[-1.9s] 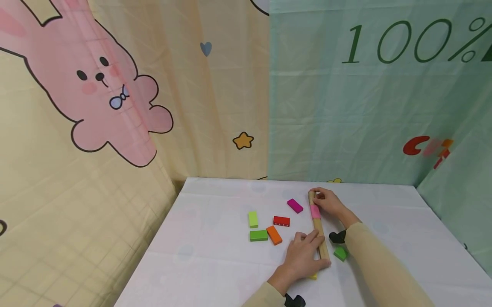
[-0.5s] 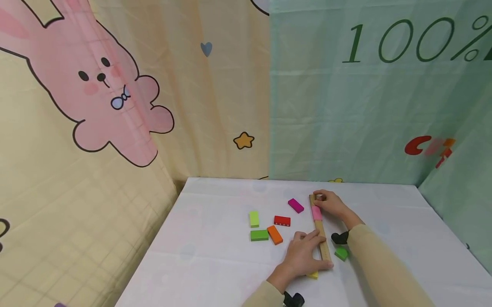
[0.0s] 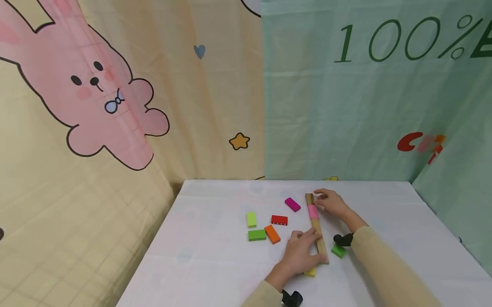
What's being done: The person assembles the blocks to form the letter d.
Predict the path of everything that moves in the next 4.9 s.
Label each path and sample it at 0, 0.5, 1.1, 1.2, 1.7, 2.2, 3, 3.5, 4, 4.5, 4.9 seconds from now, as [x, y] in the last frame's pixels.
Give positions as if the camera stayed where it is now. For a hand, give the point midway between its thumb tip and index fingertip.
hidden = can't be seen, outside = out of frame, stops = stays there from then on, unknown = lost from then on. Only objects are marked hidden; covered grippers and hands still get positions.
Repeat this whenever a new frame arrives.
left hand: [326, 247] [322, 243] [318, 236] [316, 234] [305, 224] [289, 208] [290, 206] [292, 206] [290, 209] stops
right hand: [314, 198] [319, 205] [319, 218] [320, 220] [320, 235] [317, 241] stops

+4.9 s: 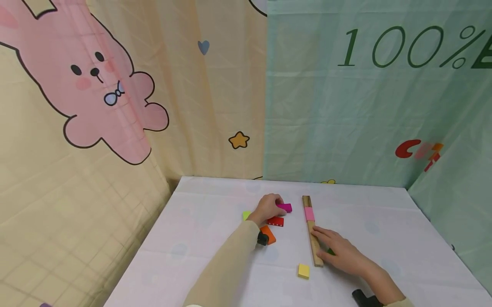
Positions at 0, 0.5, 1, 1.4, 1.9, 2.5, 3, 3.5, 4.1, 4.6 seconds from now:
magenta block: [284, 207] [288, 207] [291, 208] [296, 211] [299, 218] stops
left hand: [284, 210] [288, 211] [291, 212] [296, 215] [297, 221] [298, 222] [298, 222] [298, 222] [299, 221] [293, 219]

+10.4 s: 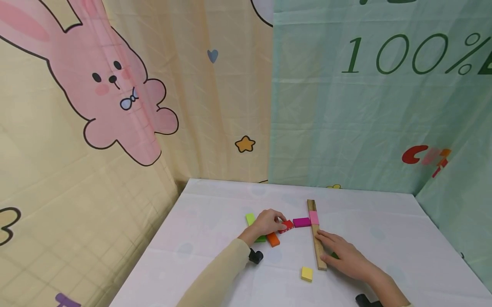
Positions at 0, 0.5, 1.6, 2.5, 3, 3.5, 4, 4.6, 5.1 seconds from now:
left hand: [286, 226] [286, 227] [283, 223] [277, 230] [277, 236] [276, 239] [276, 240] [271, 240] [270, 240]

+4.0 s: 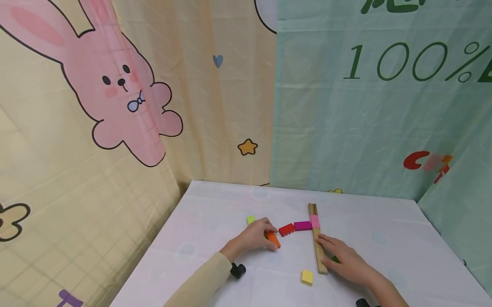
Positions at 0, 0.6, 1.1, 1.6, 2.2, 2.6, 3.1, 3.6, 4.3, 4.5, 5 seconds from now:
left hand: [277, 243] [272, 242] [271, 242] [268, 236] [270, 232] [272, 232] [272, 233] [271, 234] [271, 236] stops

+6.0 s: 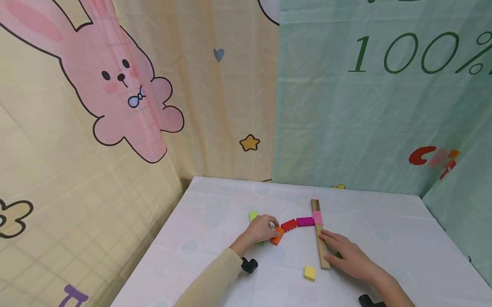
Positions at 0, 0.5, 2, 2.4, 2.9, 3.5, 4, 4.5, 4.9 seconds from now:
left hand: [278, 233] [278, 234] [265, 229] [258, 233] [257, 238] [256, 240] [255, 242] [257, 239] [258, 239]

